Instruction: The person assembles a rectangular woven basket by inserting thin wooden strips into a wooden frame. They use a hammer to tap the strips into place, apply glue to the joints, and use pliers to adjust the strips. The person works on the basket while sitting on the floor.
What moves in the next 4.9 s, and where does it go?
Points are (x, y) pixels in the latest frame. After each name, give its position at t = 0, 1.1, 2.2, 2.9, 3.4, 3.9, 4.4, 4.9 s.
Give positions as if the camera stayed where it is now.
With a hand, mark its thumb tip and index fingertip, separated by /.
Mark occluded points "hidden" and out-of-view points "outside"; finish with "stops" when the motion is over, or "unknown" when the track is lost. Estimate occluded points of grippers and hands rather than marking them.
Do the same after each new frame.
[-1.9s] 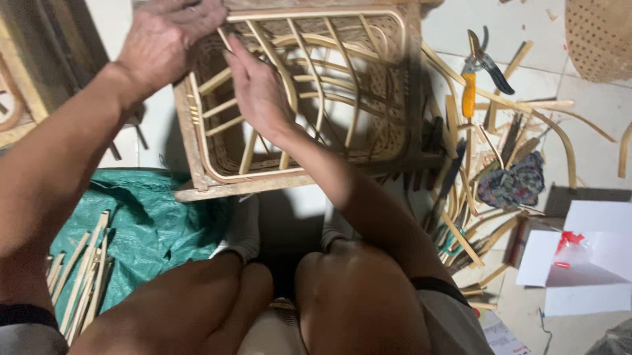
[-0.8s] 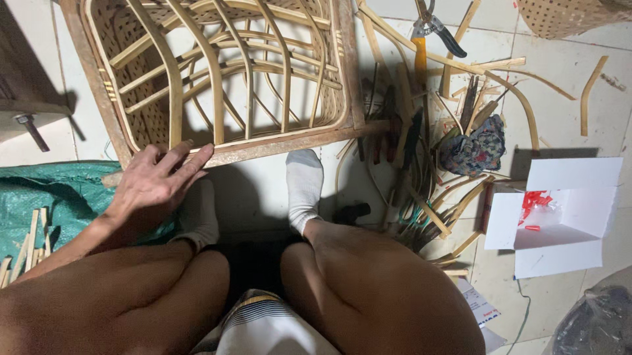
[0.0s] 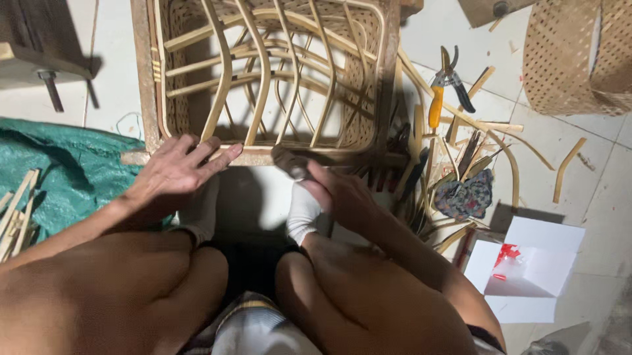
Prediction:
rectangular woven basket in wooden frame: (267, 71) (237, 71) (279, 63) (252, 62) (244, 4) outside (255, 3) (228, 18)
hammer with dark handle: (316, 182) (394, 183) (192, 124) (318, 8) (421, 31) (383, 119) (386, 139) (363, 57)
left hand: (205, 160)/(238, 145) (146, 131)/(129, 107) (122, 98)/(145, 100) (167, 74)/(102, 15) outside (175, 23)/outside (162, 4)/outside (146, 46)/(144, 28)
right hand: (311, 185)/(312, 166) (380, 177)/(384, 161) (166, 119)/(157, 94) outside outside (380, 82)/(388, 77) (370, 113)/(371, 114) (347, 37)/(346, 21)

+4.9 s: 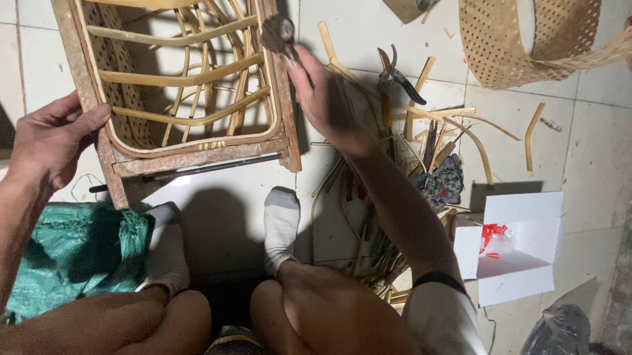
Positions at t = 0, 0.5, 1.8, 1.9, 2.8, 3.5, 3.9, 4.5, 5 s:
rectangular woven basket in wooden frame: (180, 74) (187, 70) (181, 76) (188, 75) (198, 47) (187, 40) (184, 44) (204, 48) (192, 42)
hammer with dark handle: (311, 87) (309, 51) (318, 169) (315, 161) (174, 180) (339, 37) outside outside outside
left hand: (103, 113)/(99, 96) (118, 133)/(105, 109) (134, 167)/(113, 138) (130, 165)/(108, 139) (38, 124)/(114, 124) (177, 179)/(166, 147) (171, 184)/(164, 154) (182, 184)/(176, 155) (172, 174)/(162, 144)
right hand: (292, 73)/(289, 59) (288, 6)/(280, 3) (299, 165)/(299, 145) (298, 166)/(296, 141) (155, 184)/(146, 156) outside outside outside outside

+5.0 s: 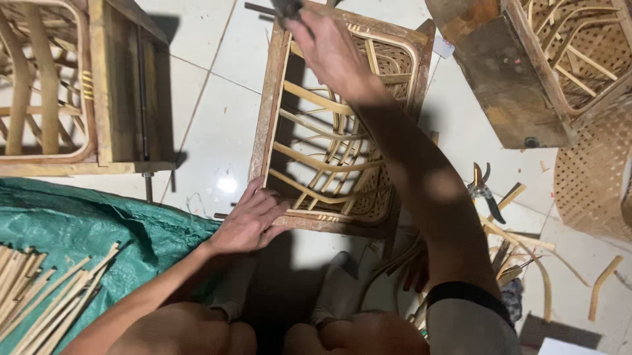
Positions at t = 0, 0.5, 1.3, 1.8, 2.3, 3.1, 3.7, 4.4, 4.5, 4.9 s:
rectangular woven basket in wooden frame: (341, 123) (332, 122) (315, 130) (307, 126) (297, 140) (325, 132) (329, 125) stops
hammer with dark handle: (321, 49) (294, 148) (415, 261) (408, 221) (406, 214) stops
small glue bottle with red nozzle: (442, 46) hidden hidden hidden (454, 32) (596, 39) (376, 42) (360, 28) stops
left hand: (288, 227)/(289, 200) (289, 250)/(288, 228) (277, 237)/(269, 218) (238, 214)/(244, 205) (236, 237)/(240, 218) (268, 228)/(265, 206) (257, 163)/(246, 134) (274, 134)/(246, 85) stops
right hand: (298, 25)/(292, 27) (273, 143)/(268, 122) (406, 246)/(407, 228) (392, 200)/(402, 195) (443, 50)/(464, 24) (602, 44)/(559, 9) (375, 60)/(383, 35) (363, 47)/(369, 13) (362, 44)/(368, 13) (363, 39)/(368, 12)

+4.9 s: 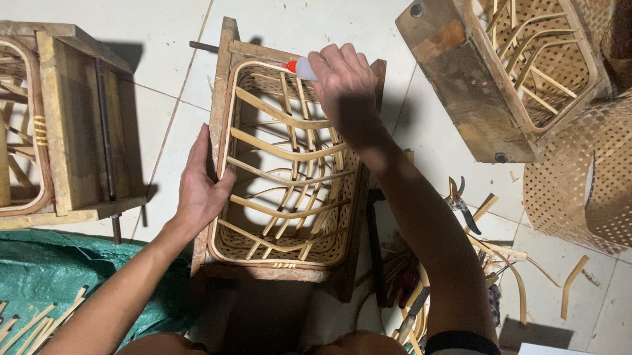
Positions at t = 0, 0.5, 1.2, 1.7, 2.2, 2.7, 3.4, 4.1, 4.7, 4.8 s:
small glue bottle with red nozzle: (305, 68) (333, 74) (356, 83) (381, 86) (384, 89) (403, 129) (373, 153) (363, 177) (357, 211) (356, 213)
right hand: (312, 77)/(313, 54) (339, 86)/(340, 64) (359, 93)/(365, 73) (387, 95)/(390, 76) (388, 99)/(391, 82) (390, 139)/(399, 128) (377, 152)/(369, 163) (365, 178)/(361, 187) (358, 211)/(356, 221) (357, 214)/(356, 224)

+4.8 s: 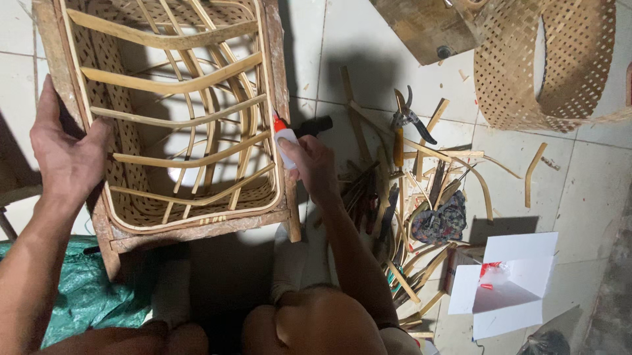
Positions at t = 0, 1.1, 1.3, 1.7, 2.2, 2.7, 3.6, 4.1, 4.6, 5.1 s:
rectangular woven basket in wooden frame: (176, 106) (176, 130) (176, 132) (172, 134) (180, 140) (190, 138) (197, 141) (198, 134) (199, 134) (193, 129)
small glue bottle with red nozzle: (286, 144) (295, 208) (294, 206) (292, 213) (302, 225) (299, 207) (274, 213) (245, 216) (238, 215) (200, 225)
left hand: (100, 121)/(59, 72) (100, 128)/(74, 91) (102, 136)/(83, 103) (95, 137)/(74, 108) (125, 203)/(81, 169) (154, 236)/(86, 196) (157, 235)/(102, 192) (156, 233)/(105, 195) (158, 233)/(105, 195) (153, 236)/(99, 199)
right hand: (286, 144)/(291, 157) (296, 206)/(294, 211) (293, 205)/(293, 213) (292, 211)/(293, 221) (299, 237)/(300, 222) (307, 220)/(304, 197) (283, 228)/(280, 204) (261, 231)/(249, 207) (253, 234)/(239, 206) (219, 237)/(202, 213)

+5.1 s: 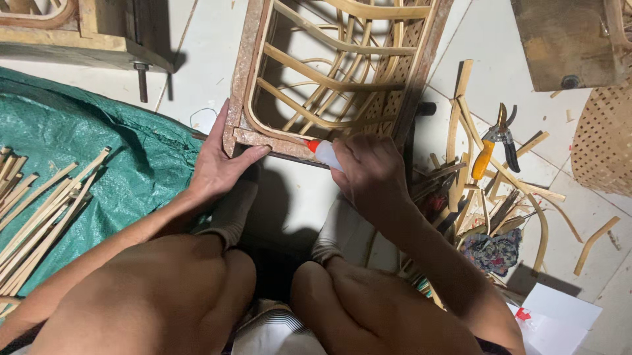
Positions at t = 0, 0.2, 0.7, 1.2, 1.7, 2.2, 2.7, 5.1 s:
rectangular woven basket in wooden frame: (338, 67) (339, 64) (339, 58) (346, 51) (348, 52) (351, 52) (353, 47) (343, 36)
small glue bottle with red nozzle: (327, 154) (327, 153) (312, 151) (306, 145) (283, 58) (274, 52) (281, 11) hidden
left hand: (263, 151)/(228, 100) (265, 153)/(226, 102) (265, 152)/(225, 103) (268, 151)/(230, 101) (247, 129)/(232, 101) (248, 129)/(234, 102) (249, 129)/(236, 101) (243, 130)/(233, 99)
right hand: (336, 172)/(338, 143) (334, 170)/(335, 141) (318, 162)/(320, 143) (313, 152)/(313, 130) (300, 47)/(282, 33) (284, 43)/(270, 28) outside unknown

